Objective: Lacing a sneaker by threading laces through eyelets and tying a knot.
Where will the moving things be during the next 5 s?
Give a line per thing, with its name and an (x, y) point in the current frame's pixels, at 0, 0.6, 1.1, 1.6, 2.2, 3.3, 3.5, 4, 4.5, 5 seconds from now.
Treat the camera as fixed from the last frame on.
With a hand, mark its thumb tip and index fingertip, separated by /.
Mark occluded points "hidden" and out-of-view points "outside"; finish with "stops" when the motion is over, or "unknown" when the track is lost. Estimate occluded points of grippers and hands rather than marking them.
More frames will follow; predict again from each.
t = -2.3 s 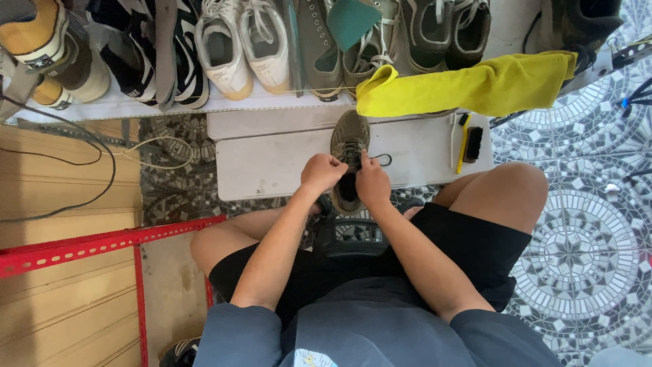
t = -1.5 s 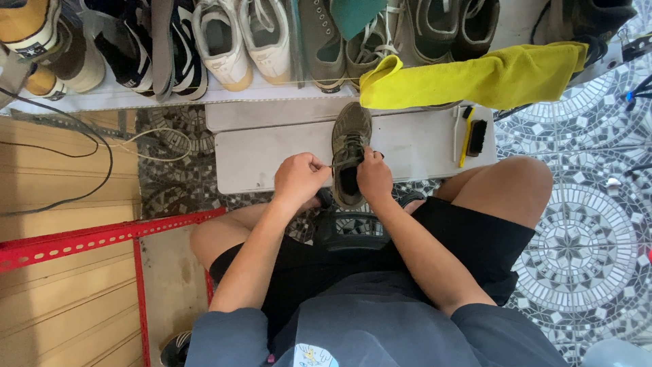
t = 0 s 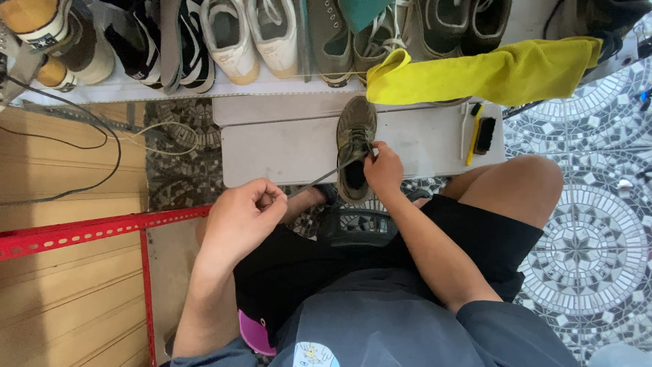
olive-grey running sneaker: (356, 146) (355, 147) (354, 145) (354, 150) (369, 199) (427, 202) (437, 201) (448, 202) (469, 191) (463, 193)
grey-green shoelace: (339, 166) (347, 166) (356, 139) (352, 140) (349, 191) (394, 219) (390, 226) (402, 224) (424, 222) (425, 222)
left hand: (282, 198)/(281, 207) (303, 231)/(304, 236) (355, 166)/(350, 161) (338, 163)/(334, 150) (299, 231)/(324, 198) (363, 261)/(360, 253) (366, 260)/(354, 265) (364, 254)/(356, 264) (378, 264)/(375, 266) (378, 262)/(377, 266)
right hand: (369, 156)/(374, 146) (369, 144)/(371, 147) (372, 141)/(370, 149) (367, 145)/(365, 151) (438, 193)/(412, 150) (466, 234)/(410, 187) (464, 238)/(417, 187) (454, 223)/(416, 181) (456, 218)/(426, 186) (456, 216)/(429, 186)

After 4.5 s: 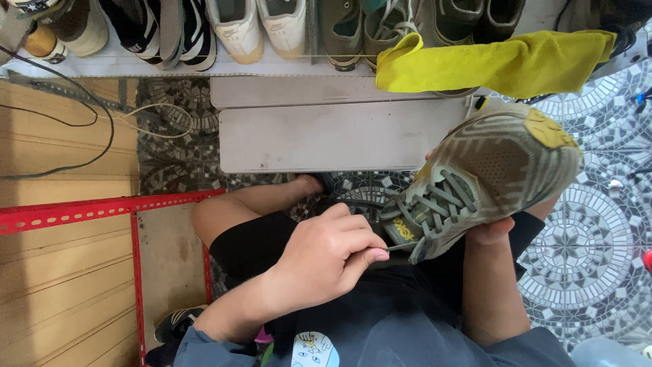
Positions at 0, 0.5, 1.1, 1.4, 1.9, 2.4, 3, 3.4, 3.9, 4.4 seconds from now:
olive-grey running sneaker: (471, 183) (465, 185) (492, 176) (489, 189) (461, 207) (468, 207) (451, 195) (447, 183) (401, 164) (379, 141)
grey-green shoelace: (433, 209) (432, 210) (467, 206) (471, 219) (459, 233) (459, 233) (434, 212) (415, 202) (387, 160) (365, 146)
left hand: (385, 251)/(381, 253) (384, 249)/(381, 254) (359, 244)/(359, 254) (348, 252)/(345, 263) (425, 252)/(428, 237) (398, 272)/(401, 259) (363, 209)/(359, 174) (382, 229)/(387, 215) (355, 184)/(361, 177) (356, 158)/(357, 150)
right hand: (458, 209)/(428, 177) (457, 208)/(430, 178) (449, 206)/(426, 177) (446, 204)/(425, 177) (456, 207)/(436, 180) (445, 206)/(428, 182) (442, 193)/(427, 172) (441, 169)/(425, 145) (436, 151)/(422, 129) (359, 142)/(366, 140)

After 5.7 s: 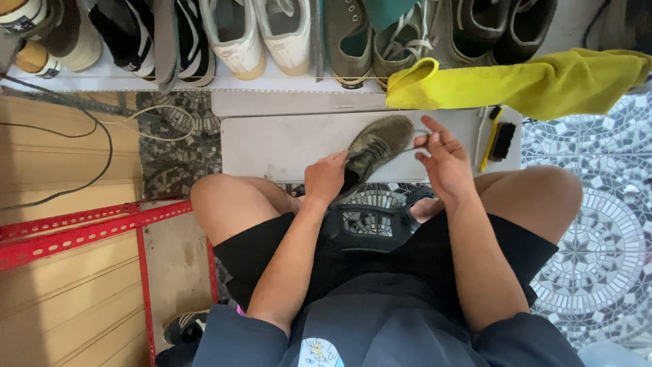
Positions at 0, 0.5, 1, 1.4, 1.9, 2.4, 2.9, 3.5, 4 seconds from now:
grey-green shoelace: (379, 152) (408, 153) (421, 157) (399, 167) (380, 162) (373, 158) stops
left hand: (344, 159)/(347, 153) (364, 168)/(356, 157) (366, 176)/(356, 159) (360, 162)/(356, 164) (365, 162)/(360, 162) (363, 159)/(360, 164) (367, 160)/(361, 163) (361, 157)/(359, 164) (361, 158)/(359, 164)
right hand: (432, 133)/(425, 119) (524, 125)/(533, 107) (584, 134)/(583, 122) (471, 138)/(467, 137) (393, 156)/(393, 154) (379, 165)/(380, 163) (379, 164)/(381, 163) (377, 166)/(375, 166) (372, 167)/(371, 168)

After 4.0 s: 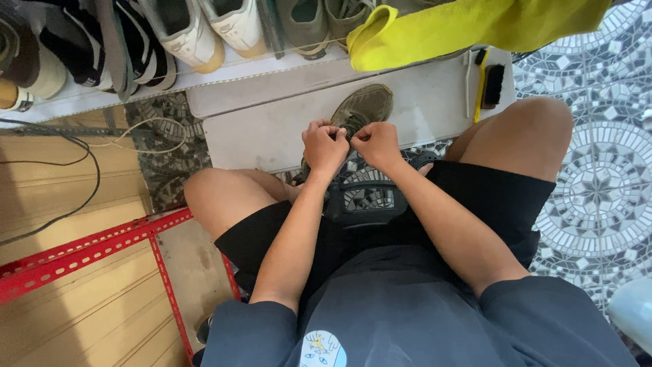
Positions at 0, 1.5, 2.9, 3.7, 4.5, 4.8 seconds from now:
olive-grey running sneaker: (349, 124) (349, 125) (346, 135) (346, 138) (349, 142) (350, 145)
left hand: (341, 131)/(341, 137) (340, 130)/(341, 137) (334, 156)/(335, 128) (335, 152)/(340, 137) (332, 155)/(342, 135) (331, 155)/(343, 135)

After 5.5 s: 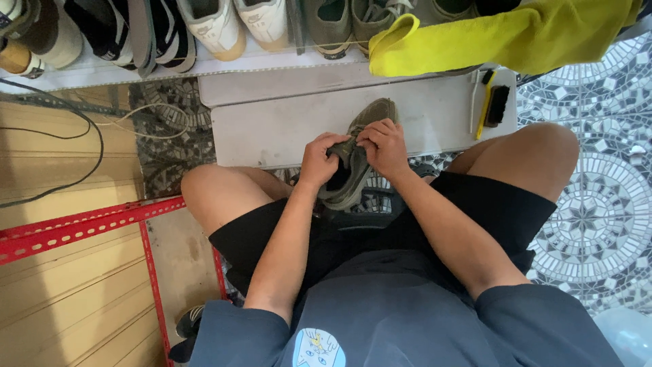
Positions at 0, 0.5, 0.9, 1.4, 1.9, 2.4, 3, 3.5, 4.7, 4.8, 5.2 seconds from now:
olive-grey running sneaker: (357, 153) (358, 151) (359, 153) (353, 142) (357, 137) (366, 137) (374, 160) (376, 170) (366, 143) (366, 141) (367, 148)
grey-green shoelace: (357, 135) (357, 131) (356, 133) (355, 129) (359, 124) (362, 138) (379, 153) (353, 157) (367, 137) (367, 133) (367, 144)
left hand: (332, 155)/(349, 136) (336, 153)/(350, 132) (337, 154)/(346, 137) (339, 151)/(347, 134) (337, 148)/(351, 134) (341, 148)/(359, 145) (367, 163)/(373, 168) (370, 171)/(383, 174) (350, 148)/(357, 143) (340, 150)/(354, 144) (335, 189)/(350, 186)
right hand: (360, 137)/(359, 140) (360, 134)/(361, 138) (359, 136)/(360, 140) (361, 133)/(359, 138) (357, 128)/(369, 125) (360, 142)/(366, 140) (379, 130)/(376, 131) (355, 120)/(349, 140) (366, 159)/(386, 136) (373, 161)/(389, 136) (394, 169)/(389, 139)

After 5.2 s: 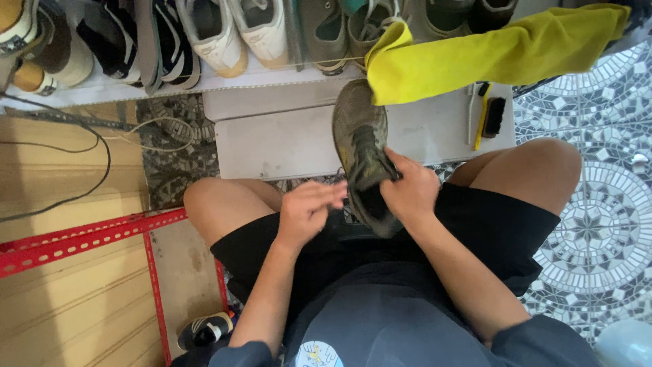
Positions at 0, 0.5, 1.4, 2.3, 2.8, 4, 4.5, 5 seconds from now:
olive-grey running sneaker: (365, 158) (341, 172) (336, 180) (344, 173) (357, 165) (364, 160) (355, 165) (360, 138)
grey-green shoelace: (363, 155) (348, 196) (345, 211) (353, 203) (357, 182) (368, 181) (346, 173) (352, 145)
left hand: (332, 199)/(347, 196) (337, 291)/(341, 280) (320, 327)/(325, 307) (329, 332)/(333, 309) (304, 237)/(318, 232) (359, 229)/(359, 240) (339, 229)/(337, 236) (337, 197)/(338, 200)
right hand: (392, 178)/(386, 149) (386, 195)/(405, 178) (387, 205)/(397, 197) (404, 192)/(405, 186) (413, 191)/(407, 191) (417, 173)/(415, 173) (398, 162)/(377, 146) (383, 144)/(380, 131)

